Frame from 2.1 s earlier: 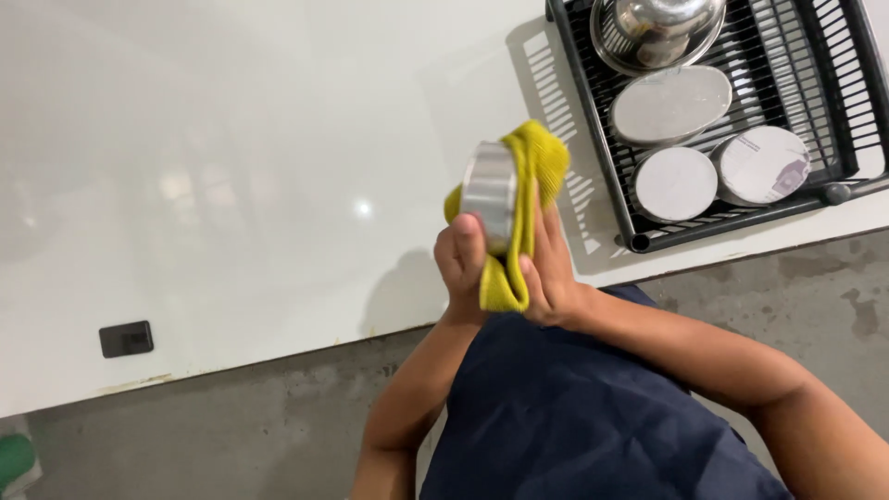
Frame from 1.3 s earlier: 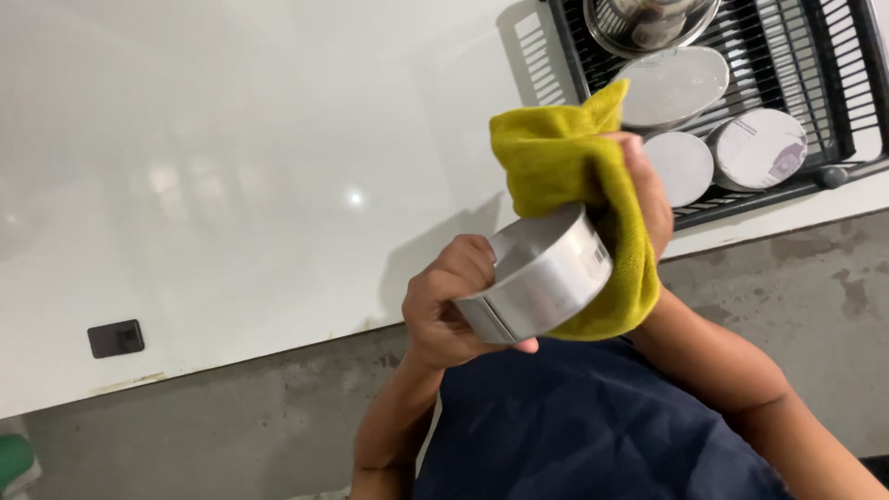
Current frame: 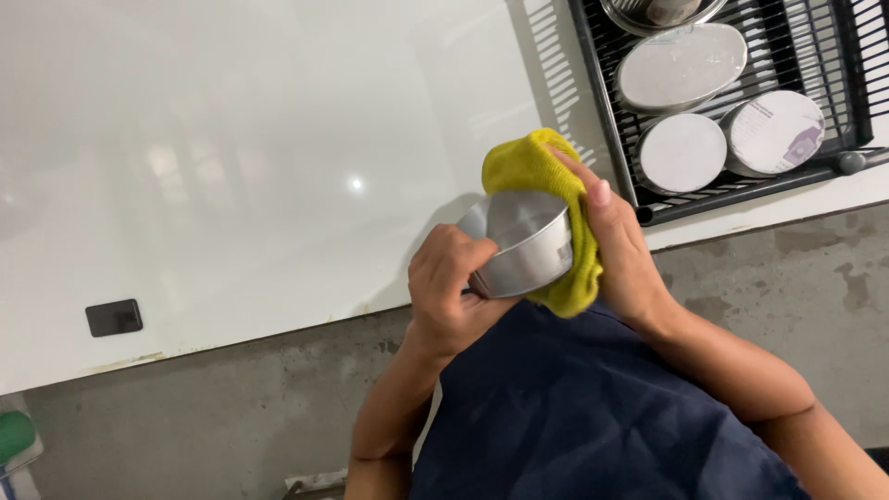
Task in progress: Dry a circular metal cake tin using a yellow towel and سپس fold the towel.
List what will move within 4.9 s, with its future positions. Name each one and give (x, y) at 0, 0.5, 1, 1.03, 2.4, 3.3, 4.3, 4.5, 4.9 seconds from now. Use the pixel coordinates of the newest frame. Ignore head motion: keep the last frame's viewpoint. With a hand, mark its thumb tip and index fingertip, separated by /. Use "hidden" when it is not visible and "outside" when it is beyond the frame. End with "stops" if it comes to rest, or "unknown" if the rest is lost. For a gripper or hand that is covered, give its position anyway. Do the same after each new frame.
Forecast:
round metal cake tin: (517, 243) (496, 197) (482, 183) (480, 182) (513, 195) (518, 184) (474, 169) (468, 169) (488, 162)
yellow towel: (553, 192) (557, 155) (534, 165) (533, 164) (496, 150) (557, 148) (535, 228) (541, 228) (573, 168)
left hand: (540, 276)/(494, 247) (525, 226)/(507, 224) (517, 212)/(499, 209) (517, 215)/(497, 209) (524, 229)/(490, 174) (513, 223)/(506, 182) (424, 189)/(453, 154) (414, 177)/(440, 147) (440, 185)/(469, 181)
right hand: (603, 180)/(539, 152) (568, 184)/(559, 132) (492, 271)/(523, 171) (503, 259)/(525, 162) (567, 146)/(533, 152) (588, 151)/(554, 148) (562, 173)/(526, 176) (556, 196)/(528, 202) (550, 227)/(552, 189)

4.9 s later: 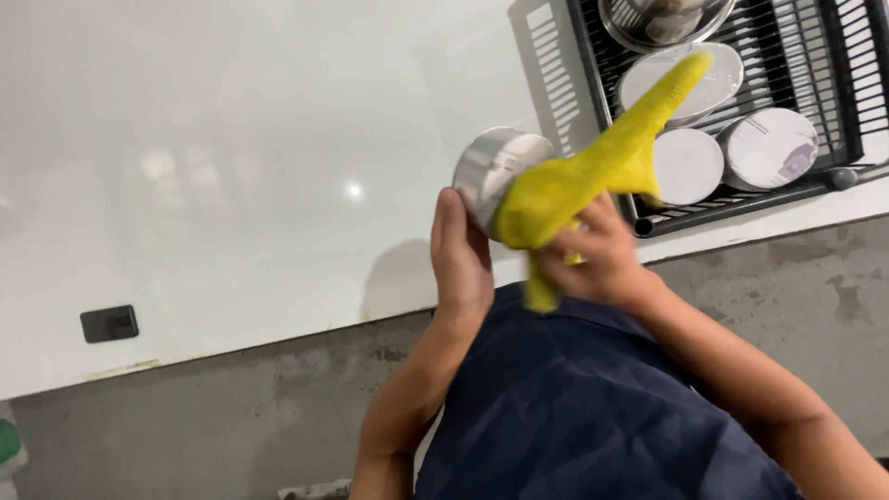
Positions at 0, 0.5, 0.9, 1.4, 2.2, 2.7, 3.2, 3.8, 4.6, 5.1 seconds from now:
round metal cake tin: (493, 174) (485, 179) (476, 202) (457, 219) (450, 210) (437, 214) (453, 210) (455, 214) (457, 218) (442, 218)
yellow towel: (576, 181) (533, 168) (524, 212) (523, 187) (477, 218) (475, 244) (471, 270) (485, 241) (493, 252) (462, 227)
left hand: (445, 196)/(474, 192) (457, 209)/(489, 220) (411, 203)/(458, 181) (385, 203)/(458, 167) (409, 199)/(451, 185) (408, 214)/(437, 174) (405, 215)/(443, 158) (400, 204)/(447, 153) (405, 201)/(457, 167) (402, 200)/(451, 169)
right hand: (553, 237)/(556, 200) (506, 229)/(515, 165) (541, 161)/(517, 149) (494, 287)/(480, 269) (476, 241)/(465, 212) (470, 239)/(459, 220) (451, 249)/(442, 234) (471, 268)/(456, 257) (474, 274)/(451, 264) (470, 224)/(454, 197)

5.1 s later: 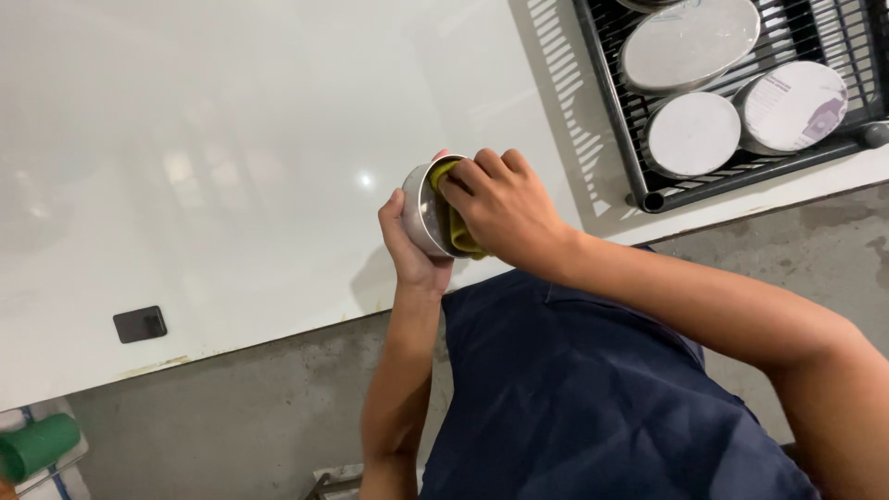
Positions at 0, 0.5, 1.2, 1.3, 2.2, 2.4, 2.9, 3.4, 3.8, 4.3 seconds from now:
round metal cake tin: (436, 207) (442, 208) (463, 206) (460, 204) (459, 181) (459, 194) (462, 196) (476, 224) (474, 207) (485, 234)
yellow towel: (457, 215) (497, 154) (503, 255) (501, 263) (501, 233) (512, 247) (511, 243) (529, 250) (521, 242) (544, 216)
left hand: (394, 192)/(444, 155) (400, 186)/(448, 177) (431, 227)/(450, 151) (427, 211)/(443, 148) (476, 236)/(416, 146) (494, 242)/(429, 160) (485, 241)/(428, 167) (507, 270)/(470, 212) (506, 258)/(431, 168) (503, 267)/(496, 242)
right hand: (465, 211)/(447, 185) (454, 229)/(430, 211) (474, 202)/(459, 201) (487, 206)/(467, 200) (489, 183)/(495, 206) (488, 181)/(492, 211) (495, 185)/(502, 210) (490, 185)/(503, 222) (504, 193)/(507, 220) (506, 137)/(519, 183)

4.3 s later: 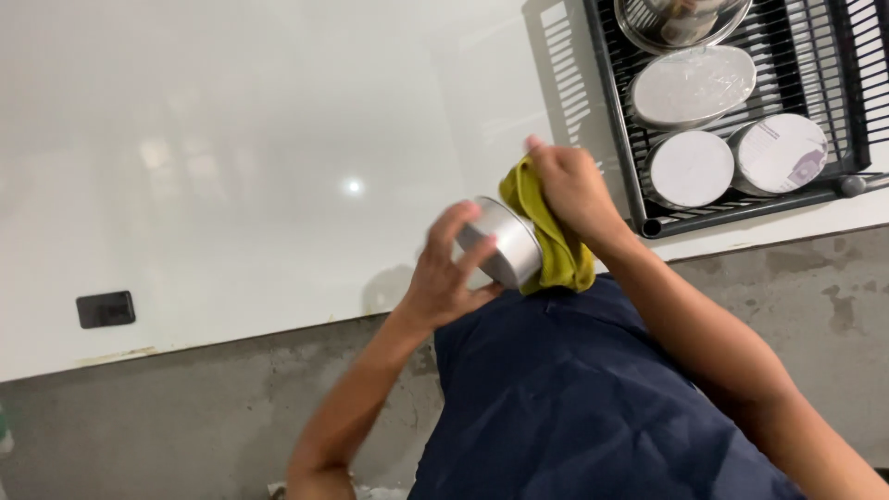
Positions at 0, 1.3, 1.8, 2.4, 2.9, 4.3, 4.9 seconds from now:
round metal cake tin: (500, 243) (518, 236) (541, 222) (601, 207) (852, 55) (806, 111) (806, 111)
yellow towel: (550, 233) hidden (496, 235) (496, 235) (496, 235) (489, 268) (441, 246)
left hand: (511, 278)/(515, 249) (453, 248)/(493, 214) (486, 230)/(503, 202) (547, 180)/(556, 151) (489, 229)/(482, 216) (470, 266)/(472, 258) (371, 253)/(381, 235)
right hand: (526, 153)/(532, 198) (579, 237)/(547, 214) (603, 222)/(569, 196) (671, 205)/(613, 185) (827, 69)/outside (515, 273)/(500, 235) (500, 246)/(472, 201)

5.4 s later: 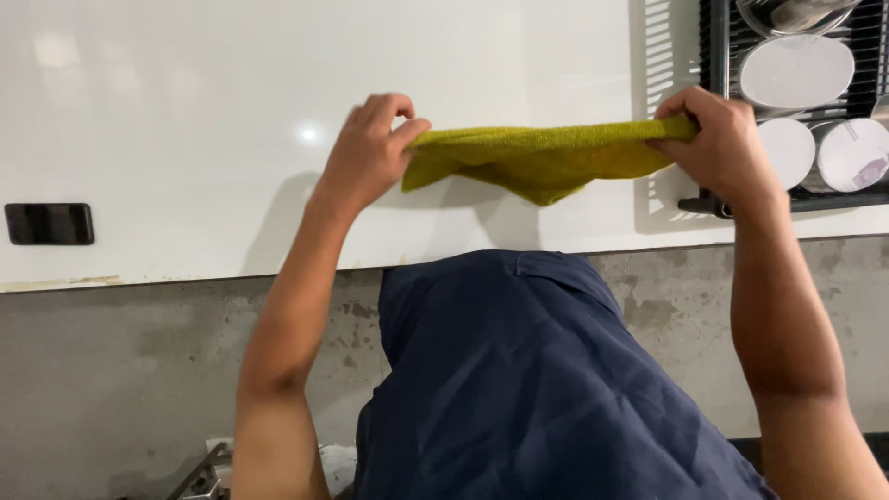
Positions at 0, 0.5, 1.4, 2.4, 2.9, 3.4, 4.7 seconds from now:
yellow towel: (542, 156) (425, 13) (506, 120) (502, 125) (523, 131) (501, 119) (501, 119)
right hand: (651, 134)/(665, 111) (727, 34)/(733, 31) (620, 204)/(619, 186) (532, 154)/(555, 112) (588, 124)/(582, 110) (579, 132)/(567, 130) (214, 296)/(215, 273)

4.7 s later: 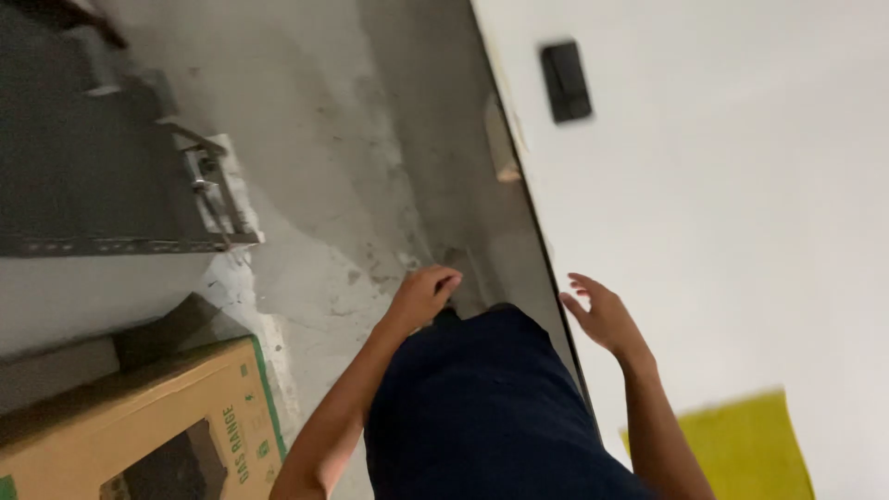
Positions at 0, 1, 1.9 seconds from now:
left hand: (463, 285)/(464, 283) outside outside
right hand: (566, 295)/(572, 278) outside outside

